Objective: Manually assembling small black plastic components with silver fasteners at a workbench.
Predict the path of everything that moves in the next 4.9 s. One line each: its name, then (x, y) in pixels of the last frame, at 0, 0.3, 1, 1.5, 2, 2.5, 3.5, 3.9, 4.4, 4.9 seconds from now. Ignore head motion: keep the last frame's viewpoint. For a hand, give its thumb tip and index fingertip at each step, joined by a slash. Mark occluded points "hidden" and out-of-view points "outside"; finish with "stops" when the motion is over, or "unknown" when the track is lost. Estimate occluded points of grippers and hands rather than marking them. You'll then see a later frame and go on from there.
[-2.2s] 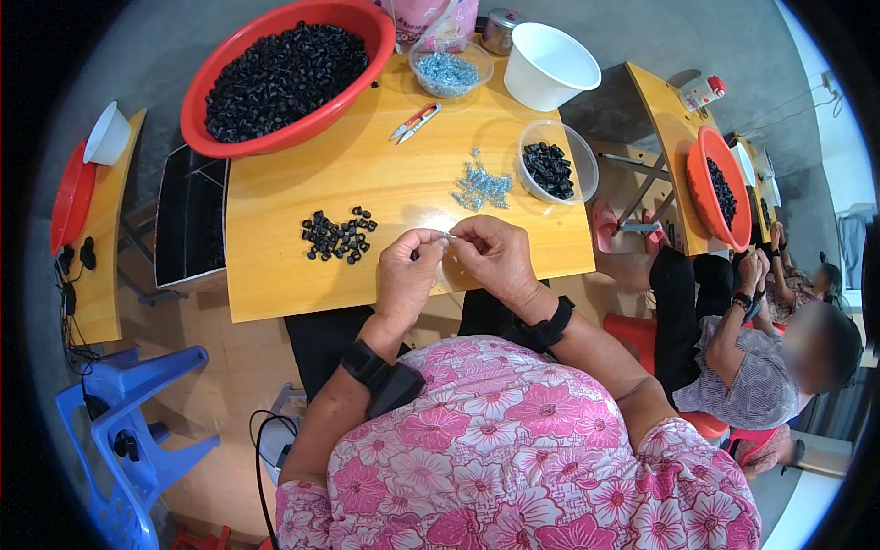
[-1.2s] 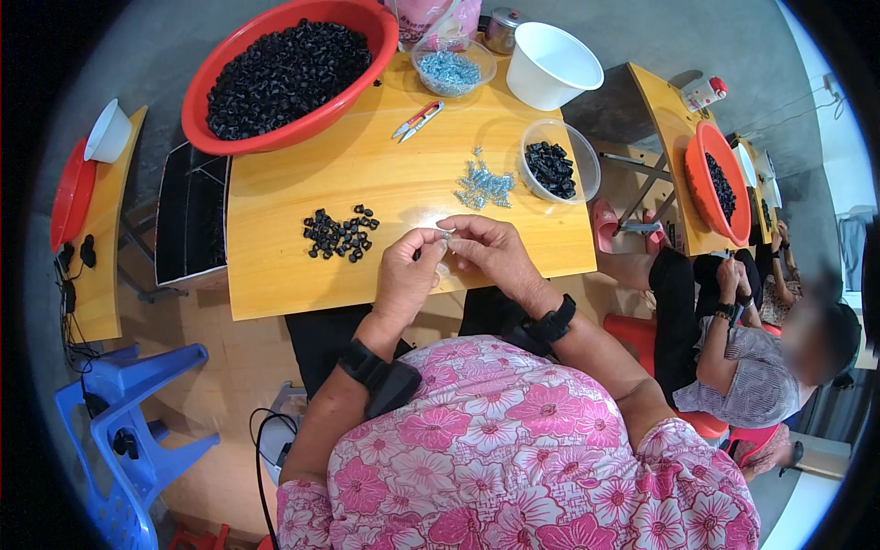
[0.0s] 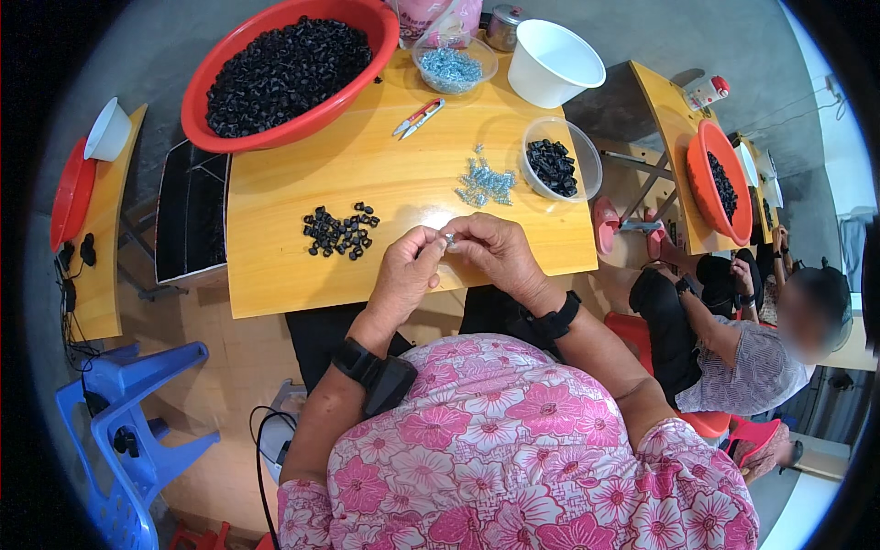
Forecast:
right hand: (457, 248)/(446, 235) (459, 249)/(453, 232) (456, 243)/(448, 230) (461, 245)/(453, 229) (455, 250)/(450, 235) (452, 247)/(449, 230) (454, 243)/(447, 229) (454, 247)/(445, 232) (451, 247)/(444, 231) (478, 227)/(478, 212)

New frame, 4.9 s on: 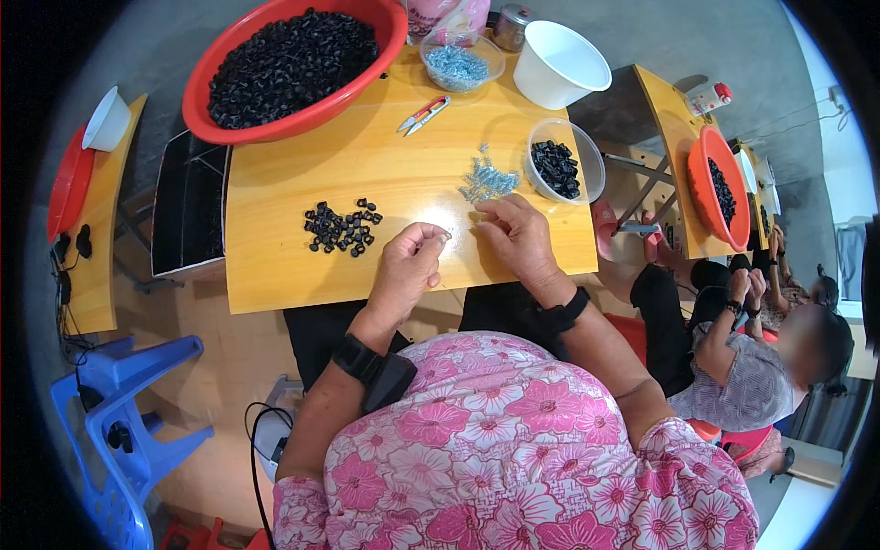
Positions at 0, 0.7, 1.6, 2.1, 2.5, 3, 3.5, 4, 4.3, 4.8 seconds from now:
black plastic housing: hidden hidden (410, 255) (415, 262) (414, 265) (425, 253) (424, 254) (428, 255) (427, 254) (433, 261)
small silver spring: (447, 235) (454, 233) (453, 234) hidden hidden hidden (434, 244) (432, 249) (431, 251) (432, 259)
left hand: (443, 237)/(448, 240) (447, 239)/(452, 243) (429, 258)/(430, 212) (422, 263)/(413, 187) (424, 270)/(414, 189) (427, 263)/(423, 235) (426, 265)/(426, 249) (430, 265)/(426, 255) (428, 262)/(426, 253) (433, 269)/(429, 257)
right hand: (481, 226)/(482, 211) (470, 235)/(460, 223) (463, 236)/(455, 234) (434, 258)/(414, 248) (435, 270)/(416, 260) (441, 257)/(429, 240) (443, 246)/(436, 242) (438, 249)/(433, 249) (438, 252)/(431, 241) (441, 237)/(433, 231)

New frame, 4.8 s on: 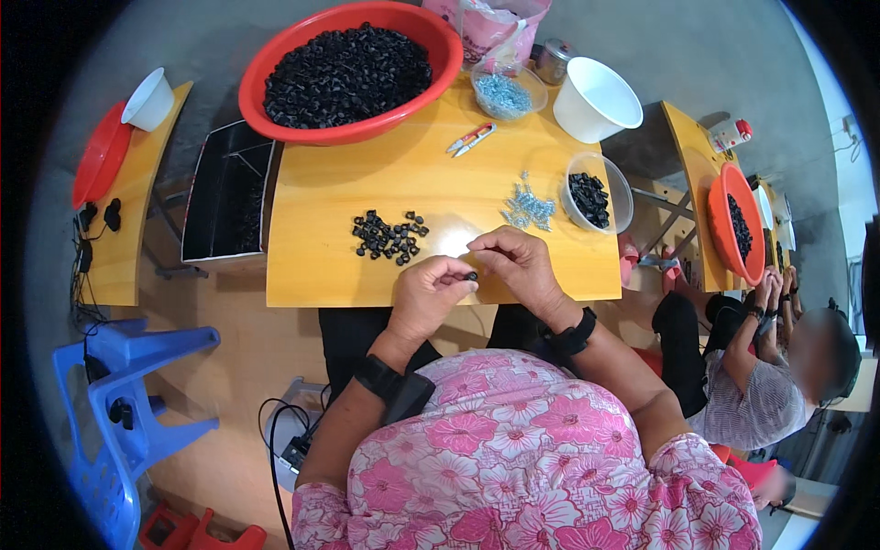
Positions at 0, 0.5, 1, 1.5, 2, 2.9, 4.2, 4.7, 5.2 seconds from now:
black plastic insert: (422, 231) (421, 232) (447, 244) (473, 254) (472, 263) (468, 267) (466, 261) stops
left hand: (470, 284)/(467, 273) (466, 290)/(466, 278) (466, 288)/(467, 278) (464, 283)/(464, 270) (463, 281)/(461, 268) (468, 280)/(464, 273) (459, 268)/(461, 265) stops
right hand: (480, 254)/(473, 248) (434, 238)/(426, 228) (455, 254)/(449, 245) (478, 256)/(471, 252) (480, 266)/(472, 261) (475, 268)/(469, 265) (463, 280)/(460, 252) stops

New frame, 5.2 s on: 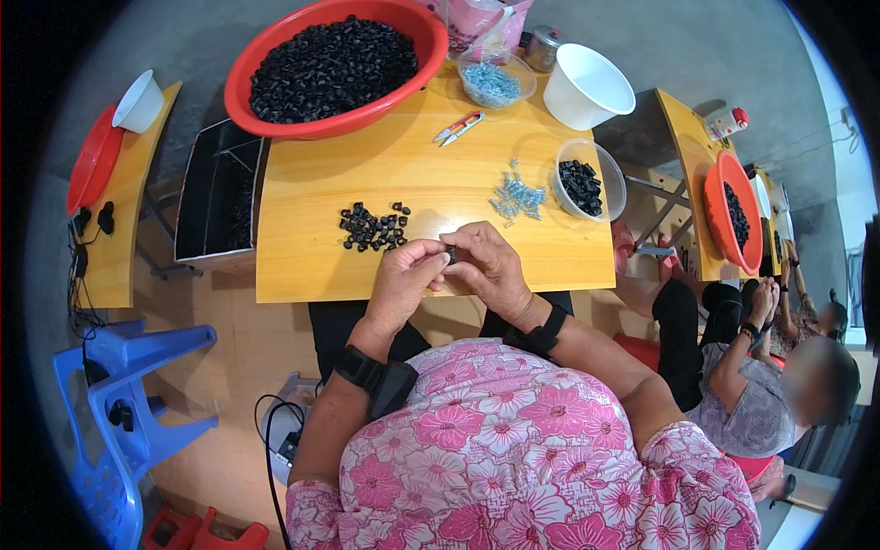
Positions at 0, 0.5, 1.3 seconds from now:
left hand: (445, 256)/(449, 253) (460, 274)/(452, 232) (462, 277)/(456, 242)

